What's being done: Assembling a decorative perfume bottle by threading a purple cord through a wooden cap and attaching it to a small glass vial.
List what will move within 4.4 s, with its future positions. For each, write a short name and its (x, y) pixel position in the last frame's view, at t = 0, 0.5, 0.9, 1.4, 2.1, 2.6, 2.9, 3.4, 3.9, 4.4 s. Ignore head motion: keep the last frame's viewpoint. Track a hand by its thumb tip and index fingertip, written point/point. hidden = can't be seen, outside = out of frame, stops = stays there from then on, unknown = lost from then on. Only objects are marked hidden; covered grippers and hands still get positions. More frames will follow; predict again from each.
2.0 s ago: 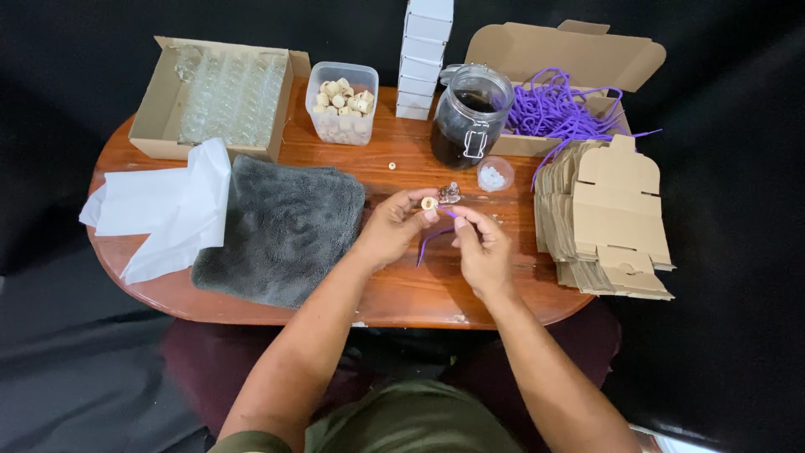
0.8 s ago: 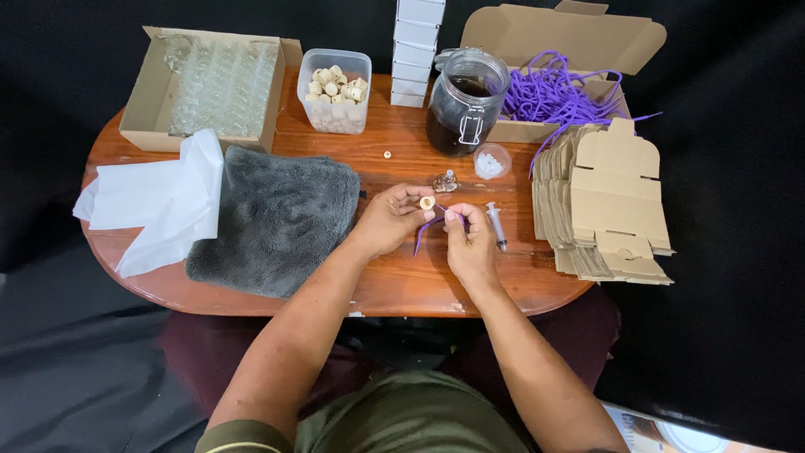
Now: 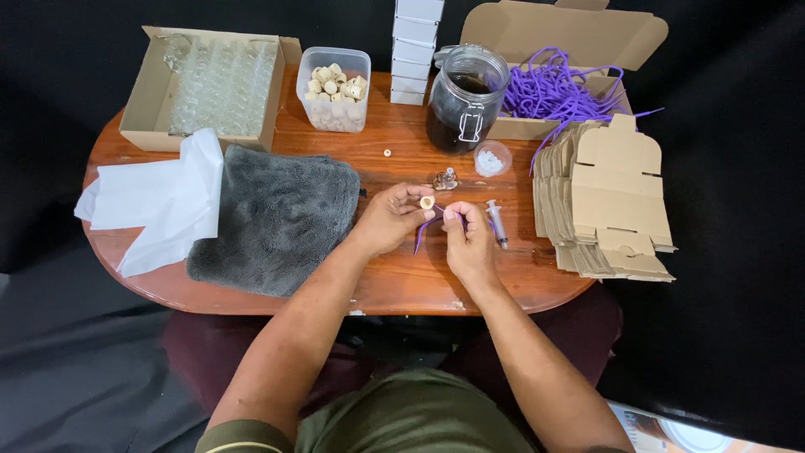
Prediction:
wooden bottle cap: (426, 203) (429, 204) (431, 206) (431, 209) (432, 209) (431, 212) (430, 213) (435, 210) (436, 210) (436, 219)
purple cord: (434, 220) (439, 219) (455, 221) (455, 221) (473, 210) (472, 209) stops
left hand: (434, 215)/(433, 190) (435, 216)/(434, 191) (437, 218)/(436, 192) (438, 222)/(438, 195) (439, 223)/(435, 199) (440, 226)/(435, 203) (442, 227)/(438, 203) (432, 214)/(432, 199) (430, 206)/(433, 201) (427, 208)/(428, 212)
right hand: (449, 214)/(446, 212) (447, 213)/(446, 211) (444, 213)/(445, 209) (442, 214)/(443, 208) (443, 217)/(441, 208) (444, 220)/(441, 210) (438, 220)/(434, 205) (444, 216)/(437, 200) (444, 217)/(440, 199) (428, 223)/(434, 205)

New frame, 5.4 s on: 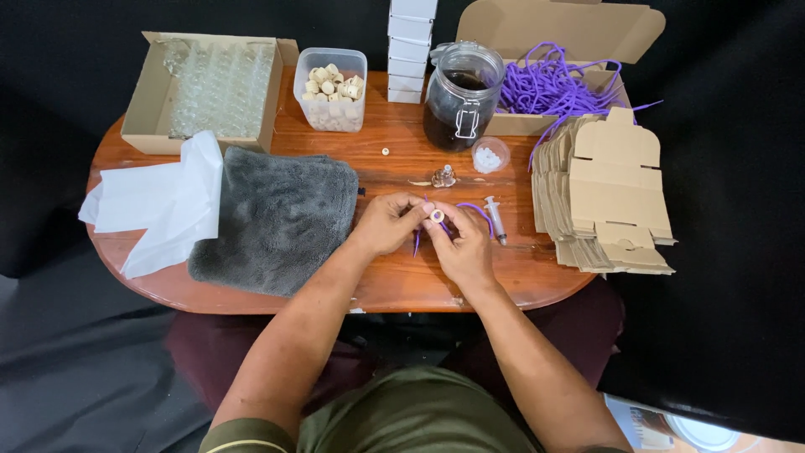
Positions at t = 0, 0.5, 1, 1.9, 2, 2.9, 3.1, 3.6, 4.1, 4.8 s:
wooden bottle cap: (438, 216) (437, 215) (432, 217) (425, 221) (425, 220) (389, 211) (376, 200) (384, 209) hidden hidden
purple cord: (465, 205) (452, 205) (425, 207) (412, 210) (412, 211) (428, 233) (425, 229) (431, 234) (421, 253) (415, 250)
left hand: (427, 209)/(432, 209) (417, 200)/(424, 200) (408, 192)/(412, 193) (409, 181)/(416, 186) (411, 186)/(418, 191) (392, 170)/(399, 174) (372, 159)/(380, 163) (391, 170)/(396, 169) (436, 224)/(440, 216) (434, 232)/(440, 227)
right hand: (425, 220)/(428, 204) (424, 222)/(432, 205) (422, 224)/(431, 206) (417, 228)/(423, 209) (419, 228)/(426, 208) (486, 256)/(477, 246) (504, 265)/(495, 255) (528, 255)/(526, 246) (454, 223)/(449, 217) (466, 224)/(460, 198)

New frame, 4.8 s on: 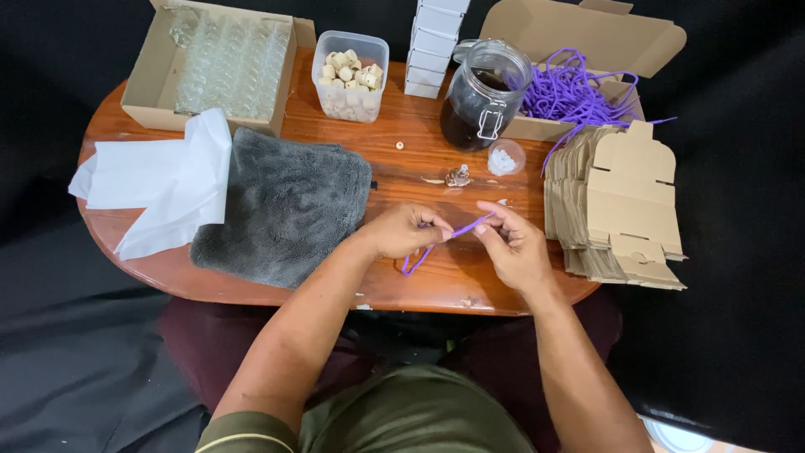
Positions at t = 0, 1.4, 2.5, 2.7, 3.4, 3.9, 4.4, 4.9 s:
wooden bottle cap: hidden hidden (416, 221) (422, 225) hidden hidden hidden (404, 187)
purple cord: (428, 250) (439, 251) (460, 239) (452, 254) (453, 252) (457, 249) (453, 228) (439, 227)
left hand: (447, 234)/(453, 229) (447, 251)/(456, 235) (425, 204)/(439, 189) (426, 216)/(442, 195) (446, 224)/(456, 201) (444, 217)/(451, 206) (427, 190)/(434, 179) (399, 189)/(396, 179)
right hand: (481, 228)/(478, 201) (490, 234)/(481, 229) (521, 224)/(518, 216) (481, 243)/(475, 237) (459, 222)/(453, 216) (471, 213)/(468, 208) (478, 251)/(472, 229) (481, 257)/(477, 242)

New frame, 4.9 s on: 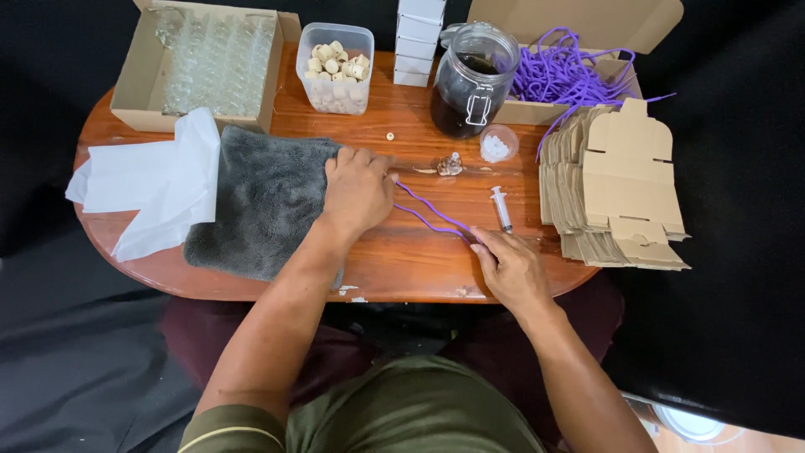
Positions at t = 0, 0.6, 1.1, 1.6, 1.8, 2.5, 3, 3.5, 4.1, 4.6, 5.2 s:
wooden bottle cap: (394, 177) (384, 181) (384, 181) (384, 181) (384, 181) (384, 181) (384, 181) (388, 189) hidden hidden (417, 207)
purple cord: (431, 216) (422, 198) (423, 199) (413, 190) (414, 190) (408, 195) (407, 195) (429, 200) (455, 225) (454, 230) (448, 222)
left hand: (390, 180)/(387, 170) (465, 241)/(462, 233) (466, 225)/(461, 216) (460, 226)/(461, 219) (456, 220)/(456, 217) (453, 221)/(458, 213) (456, 224)/(457, 216) (459, 208)/(461, 199) (460, 206)/(463, 198) (456, 203)/(455, 197) (394, 139)/(390, 133)
right hand: (475, 245)/(470, 231) (480, 233)/(477, 224) (474, 228)/(472, 220) (470, 224)/(467, 214) (467, 226)/(471, 205) (461, 218)/(461, 205) (463, 217)/(457, 202) (454, 220)/(460, 191) (464, 208)/(460, 198) (466, 210)/(460, 207) (465, 209)/(460, 207)

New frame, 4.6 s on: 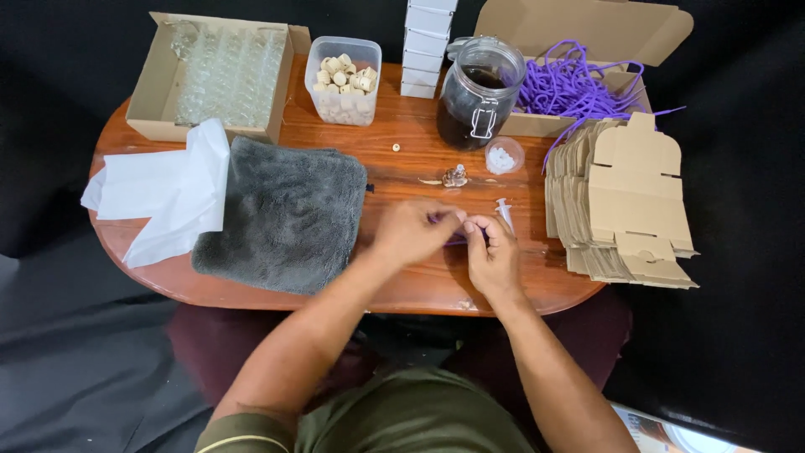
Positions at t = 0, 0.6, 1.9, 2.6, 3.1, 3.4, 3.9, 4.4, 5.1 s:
small wooden bead: (396, 147) hidden (448, 215) stops
left hand: (460, 215)/(459, 209) (400, 149)/(396, 144) (448, 221)/(450, 209) (448, 219)/(449, 208) (443, 216)/(444, 209) (443, 216)/(446, 212) (444, 222)/(447, 197) (443, 211)/(449, 205) (451, 211)/(454, 203)
right hand: (470, 222)/(464, 219) (469, 221)/(465, 219) (456, 219)/(454, 219) (456, 220)/(454, 210) (453, 222)/(455, 206) (447, 223)/(450, 212) (452, 220)/(455, 208) (448, 223)/(452, 211) (450, 221)/(449, 218)

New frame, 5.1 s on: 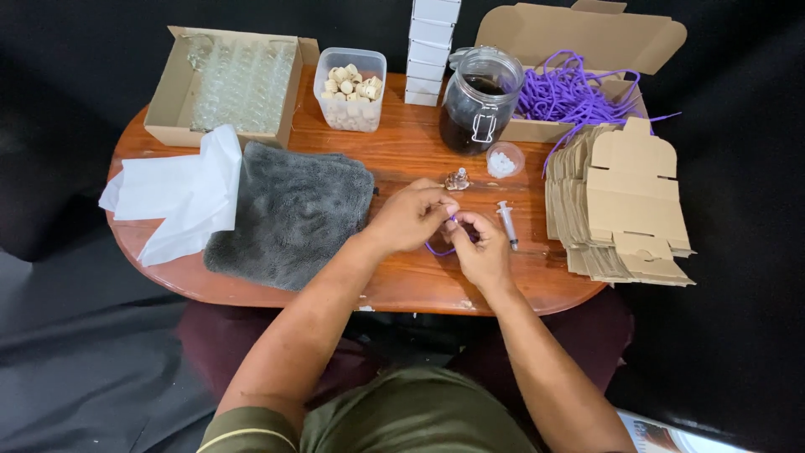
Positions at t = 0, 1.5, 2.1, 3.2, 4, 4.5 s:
purple cord: (447, 244) (454, 233) (453, 233) (455, 229) (435, 217) (429, 216)
left hand: (452, 212)/(455, 205) (461, 239)/(466, 225) (459, 236)/(461, 225) (448, 230)/(444, 225) (442, 217)/(451, 213) (436, 211)/(446, 211)
right hand: (451, 223)/(450, 220) (468, 229)/(470, 214) (468, 229)/(468, 213) (468, 233)/(462, 231) (443, 253)/(441, 254) (432, 264)/(433, 264)

